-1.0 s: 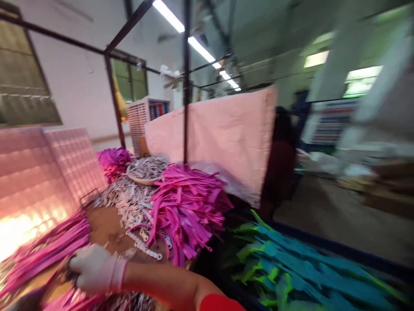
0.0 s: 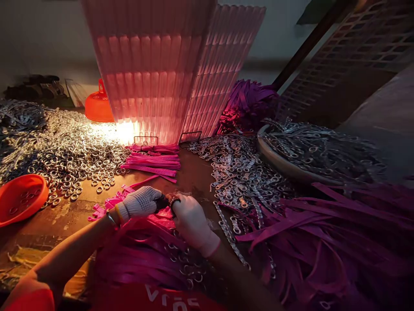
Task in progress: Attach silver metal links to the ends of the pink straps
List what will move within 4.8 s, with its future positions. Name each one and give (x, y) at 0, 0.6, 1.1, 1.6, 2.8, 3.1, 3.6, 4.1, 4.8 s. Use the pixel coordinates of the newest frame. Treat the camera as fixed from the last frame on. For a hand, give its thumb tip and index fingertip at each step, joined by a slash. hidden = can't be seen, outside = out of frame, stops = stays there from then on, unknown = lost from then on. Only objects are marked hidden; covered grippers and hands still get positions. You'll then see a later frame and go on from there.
pink strap: (164, 214) (166, 213) (168, 213) (165, 212) (167, 213) (167, 212) hidden hidden (166, 225)
left hand: (158, 206)/(157, 210) (157, 208)/(162, 211) (161, 208)/(165, 212) (164, 202)/(160, 210) (162, 208)/(161, 212) (164, 208)/(164, 212) (164, 211)/(166, 214) (162, 212)/(163, 215) (161, 189)/(169, 196)
right hand: (179, 207)/(174, 209) (181, 208)/(176, 211) (185, 211)/(177, 209) (177, 205)/(168, 202) (181, 204)/(175, 205) (179, 204)/(170, 198) (183, 207)/(176, 203) (178, 213)/(177, 211) (227, 187)/(224, 189)

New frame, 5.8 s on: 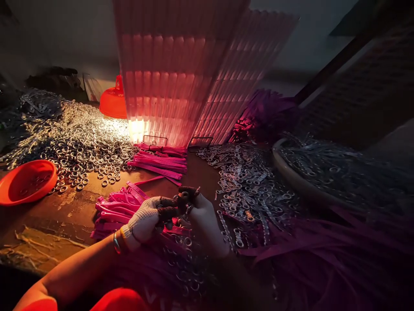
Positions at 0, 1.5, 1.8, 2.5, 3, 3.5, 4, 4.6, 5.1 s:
pink strap: hidden (168, 171) (168, 174) (170, 173) (158, 179) (157, 180) (157, 212) hidden hidden
handful of silver metal links: (166, 221) (164, 199) hidden hidden hidden hidden (144, 195) (166, 209) (164, 211)
silver metal link: hidden hidden hidden hidden hidden hidden hidden (187, 197) (175, 200)
left hand: (178, 209)/(177, 209) (176, 189)/(171, 193) (177, 175)/(176, 176) (174, 182)/(174, 186) (170, 206)/(168, 208) (169, 209)/(167, 211) (156, 180)/(158, 185) (174, 195)/(180, 196) (172, 195)/(171, 205)
right hand: (180, 199)/(179, 191) (176, 200)/(174, 202) (194, 190)/(188, 190) (190, 196)/(182, 193) (182, 206)/(177, 202) (177, 212)/(175, 208) (219, 193)/(215, 192) (203, 193)/(195, 187) (175, 205)/(171, 195)

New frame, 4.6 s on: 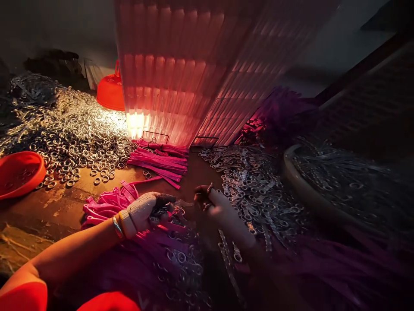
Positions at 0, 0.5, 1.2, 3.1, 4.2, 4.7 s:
pink strap: hidden hidden hidden hidden (155, 183) (154, 204)
handful of silver metal links: (159, 216) (156, 219) (150, 225) hidden hidden hidden
silver metal link: (183, 204) (169, 208) (167, 211) (183, 193) (161, 205) (168, 213)
left hand: (169, 201)/(176, 202) (166, 203)/(165, 213) (164, 214)/(160, 220) unknown
right hand: (201, 200)/(193, 192) (169, 214)/(165, 202) (175, 214)/(171, 197) (189, 205)/(181, 198) (172, 214)/(168, 208) (172, 219)/(174, 214)

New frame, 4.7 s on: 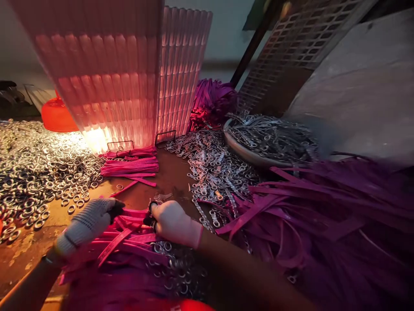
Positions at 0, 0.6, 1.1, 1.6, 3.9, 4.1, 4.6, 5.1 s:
pink strap: (133, 213) (142, 239) hidden hidden hidden hidden hidden hidden
pink strap: hidden hidden (132, 187) (132, 187) (114, 202) (113, 204) (122, 197) (126, 198)
handful of silver metal links: hidden (139, 225) (136, 234) (130, 233) (128, 222) hidden hidden hidden
left hand: (122, 211)/(125, 212) (146, 209)/(154, 206) (145, 216)/(147, 219) (137, 212)/(142, 219) (136, 203)/(134, 216) (141, 209)/(136, 220) (145, 219)/(142, 228) (139, 224)/(141, 231)
right hand: (154, 220)/(155, 214) (202, 193)/(198, 192) (148, 225)/(134, 218) (147, 215)/(144, 203) (155, 211)/(149, 213) (159, 217)/(153, 218) (159, 220)/(152, 218) (152, 227)/(150, 224)

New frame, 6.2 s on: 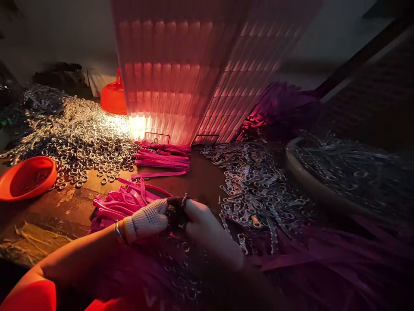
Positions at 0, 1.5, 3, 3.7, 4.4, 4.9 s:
pink strap: (160, 175) (154, 175) (154, 191) (145, 194) (164, 204) (164, 229)
handful of silver metal links: hidden (151, 206) hidden hidden hidden (150, 219)
left hand: (179, 223)/(186, 216) (160, 190)/(160, 194) (171, 204)/(167, 218) (164, 222)/(166, 230) (152, 208)/(156, 210) (167, 209)/(177, 202)
right hand: (181, 214)/(169, 203) (161, 181)/(161, 180) (189, 223)/(178, 218) (185, 232)/(174, 223) (189, 230)/(185, 224) (245, 218)/(239, 219)

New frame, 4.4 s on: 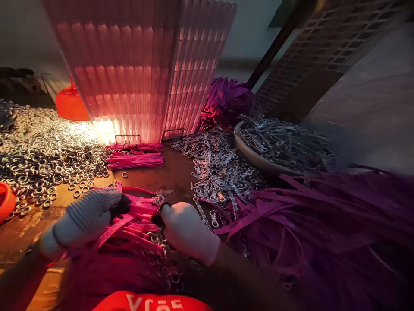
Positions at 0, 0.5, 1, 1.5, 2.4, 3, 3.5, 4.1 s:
pink strap: (138, 205) (141, 229) hidden hidden hidden hidden hidden hidden
pink strap: hidden hidden hidden hidden (133, 167) (131, 184) (132, 223) (126, 282)
handful of silver metal links: hidden (126, 224) (139, 228) (134, 227) (118, 209) (120, 219) hidden hidden
silver metal link: hidden hidden (155, 204) (150, 208) (154, 193) hidden hidden hidden
left hand: (126, 212)/(131, 213) (141, 209)/(151, 200) (149, 221)/(159, 205) (146, 208)/(139, 226) (130, 194)/(130, 198) (129, 200)/(131, 202) (122, 192)/(122, 197) (138, 216)/(135, 228)
right hand: (165, 223)/(162, 219) (213, 200)/(209, 202) (171, 210)/(159, 198) (159, 212)/(146, 196) (149, 190)/(149, 195) (133, 179)/(138, 186) (145, 255)/(162, 265) (164, 228)/(153, 227)

